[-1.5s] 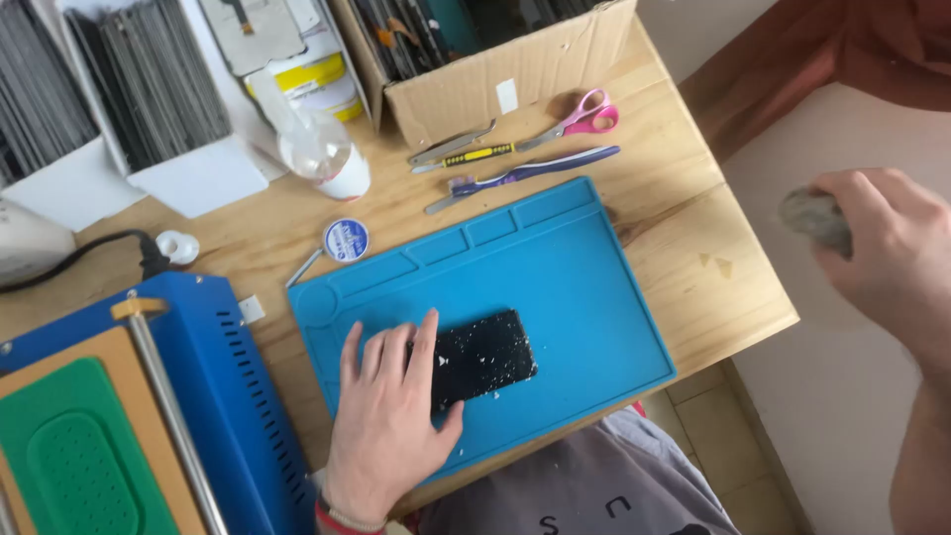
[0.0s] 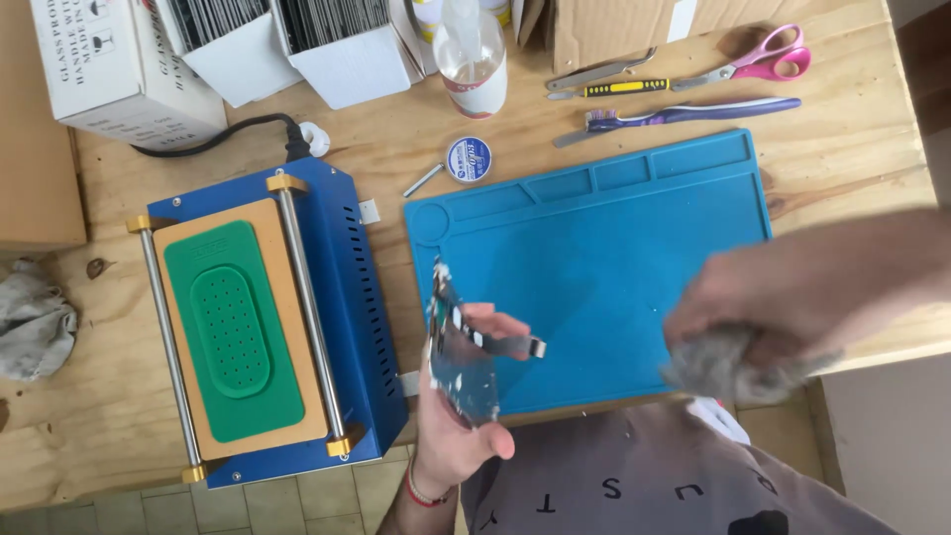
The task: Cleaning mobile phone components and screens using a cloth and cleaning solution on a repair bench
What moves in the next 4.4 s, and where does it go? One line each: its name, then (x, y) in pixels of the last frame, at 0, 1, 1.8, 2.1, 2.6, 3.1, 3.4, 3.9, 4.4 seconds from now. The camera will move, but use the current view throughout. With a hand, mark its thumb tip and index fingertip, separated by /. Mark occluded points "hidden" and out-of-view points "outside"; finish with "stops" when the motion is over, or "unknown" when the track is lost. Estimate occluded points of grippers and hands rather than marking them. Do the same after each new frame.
black phone screen with silver back: (464, 354) (451, 338) (428, 382) (408, 378) (406, 337) (455, 314) (501, 319) (469, 324) (467, 314)
crumpled grey cleaning cloth: (736, 367) (575, 395) (547, 447) (578, 430) (635, 392) (604, 363) (625, 349) (629, 337) (627, 332)
left hand: (501, 450)/(486, 311) (482, 451)/(473, 276) (473, 477)/(467, 331) (464, 472)/(439, 316) (439, 445)/(444, 282) (512, 308)/(506, 293) (555, 322)/(534, 270) (508, 344)/(511, 276) (489, 341)/(513, 274)
right hand: (756, 365)/(741, 370) (580, 420)/(541, 390) (565, 476)/(526, 413) (594, 460)/(563, 362) (635, 398)/(594, 367) (583, 373)/(599, 296) (579, 310)/(583, 325) (586, 354)/(589, 306) (643, 312)/(581, 276)

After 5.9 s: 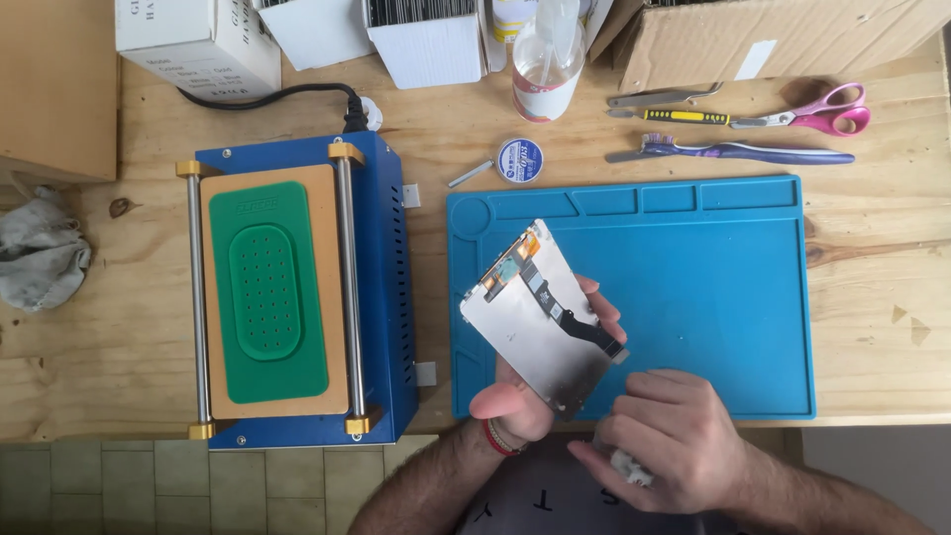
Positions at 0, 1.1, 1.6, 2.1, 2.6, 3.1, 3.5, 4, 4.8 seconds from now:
black phone screen with silver back: (541, 318) (565, 324) (548, 317) (516, 312) (580, 383) (562, 373) (590, 357) (577, 366) (601, 362)
crumpled grey cleaning cloth: (627, 465) (658, 464) (666, 456) (705, 408) (729, 302) (707, 302) (701, 326) (720, 303) (716, 338)
left hand: (475, 416)/(591, 290) (526, 359)/(605, 293) (476, 329)/(605, 288) (447, 319)/(582, 280) (528, 350)/(633, 381) (502, 331)/(625, 376) (550, 345)/(631, 347) (522, 336)/(632, 359) (563, 350)/(642, 350)
right hand: (569, 443)/(613, 447) (601, 468)/(627, 461) (607, 468)/(613, 421) (645, 391)/(696, 403) (679, 266)/(667, 255) (671, 273)/(633, 252) (637, 331)/(636, 299) (702, 250)/(652, 238) (629, 326)/(640, 309)

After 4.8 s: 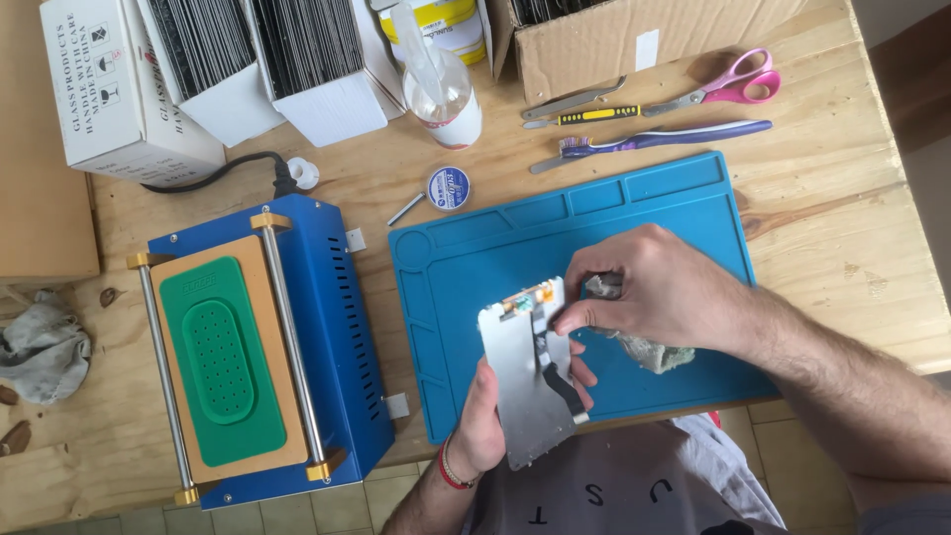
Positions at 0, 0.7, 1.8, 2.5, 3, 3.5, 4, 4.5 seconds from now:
black phone screen with silver back: (530, 372) (490, 344) (447, 299) (428, 302) (419, 270) (511, 234) (485, 237) (485, 237)
crumpled grey cleaning cloth: (639, 330) (628, 346) (642, 364) (644, 409) (750, 449) (735, 300) (583, 345) (844, 441)
left hand: (484, 368)/(578, 351) (425, 347)/(501, 284) (384, 315)/(455, 238) (354, 353)/(436, 244) (358, 301)/(427, 208) (554, 258)/(525, 178) (454, 257)/(434, 207) (449, 288)/(441, 243)
right hand: (554, 331)/(566, 312) (538, 315)/(595, 316) (555, 329)/(565, 359) (547, 406)/(546, 395) (677, 500)/(704, 500) (725, 212)/(716, 248) (613, 360)/(547, 322) (817, 439)/(816, 413)

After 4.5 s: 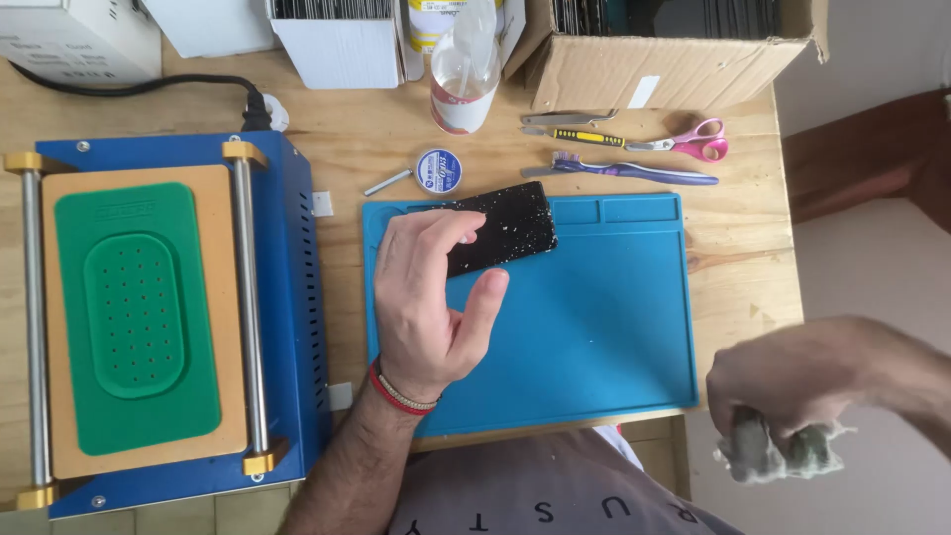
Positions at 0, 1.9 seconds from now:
crumpled grey cleaning cloth: (779, 447) (815, 393)
left hand: (497, 269)/(483, 222) (752, 488)/(788, 359)
right hand: (755, 446)/(761, 424) (826, 414)/(844, 356)

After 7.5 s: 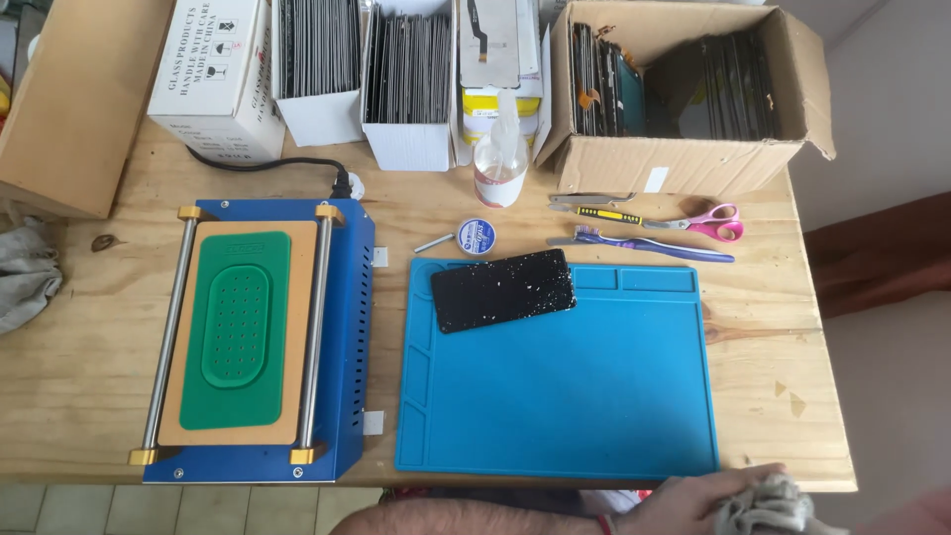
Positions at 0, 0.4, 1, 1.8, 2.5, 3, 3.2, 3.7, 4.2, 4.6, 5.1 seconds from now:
crumpled grey cleaning cloth: (764, 508) (659, 514) (650, 490) (682, 414) (676, 420) (609, 516) (552, 490) (636, 527) (665, 502) (771, 472) (646, 475)
left hand: (761, 516)/(787, 484) (651, 486)/(669, 461) (659, 529)/(653, 512) (733, 496)/(720, 451) (717, 480)/(703, 468) outside (563, 505)/(573, 510) outside (664, 526)/(674, 453) (560, 354)/(542, 281) (518, 325)/(533, 227)

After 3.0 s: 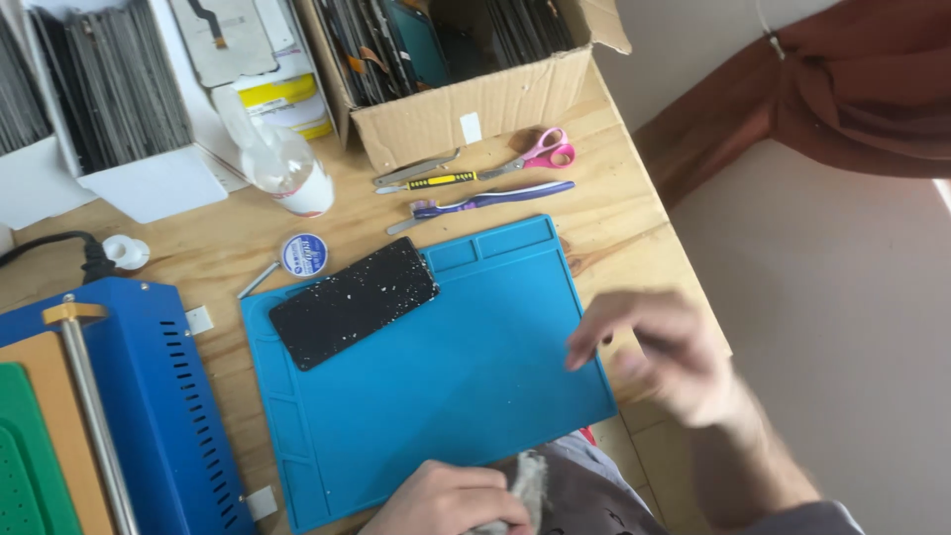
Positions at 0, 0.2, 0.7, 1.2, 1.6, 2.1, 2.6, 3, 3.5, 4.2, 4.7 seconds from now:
black phone screen with silver back: (354, 303) (354, 303) (354, 303) (354, 303) (354, 303) (358, 304) (473, 339) (441, 375) (402, 350) (358, 321) (345, 330)
crumpled grey cleaning cloth: (520, 490) (465, 485) (559, 476) (563, 456) (651, 380) (546, 432) (524, 424) (525, 410) (535, 365) (473, 508) (435, 470)
left hand: (537, 534)/outside (478, 496)/(491, 495) (598, 483)/(596, 487) (564, 484)/(563, 401) (419, 353)/(361, 290) (381, 330)/(338, 229) (419, 369)/(378, 286) (296, 326)/(432, 268) (273, 320)/(408, 260) (239, 325)/(357, 243) (214, 358)/(345, 252)
right hand: (631, 342)/(585, 322) (534, 444)/(507, 342) (607, 462)/(592, 473) (729, 322)/(730, 268) (649, 366)/(626, 352) (518, 387)/(493, 371) (494, 405)/(497, 397) (484, 399)/(472, 369) (536, 315)/(518, 298) (491, 498)/(451, 498) (451, 466)/(425, 459)

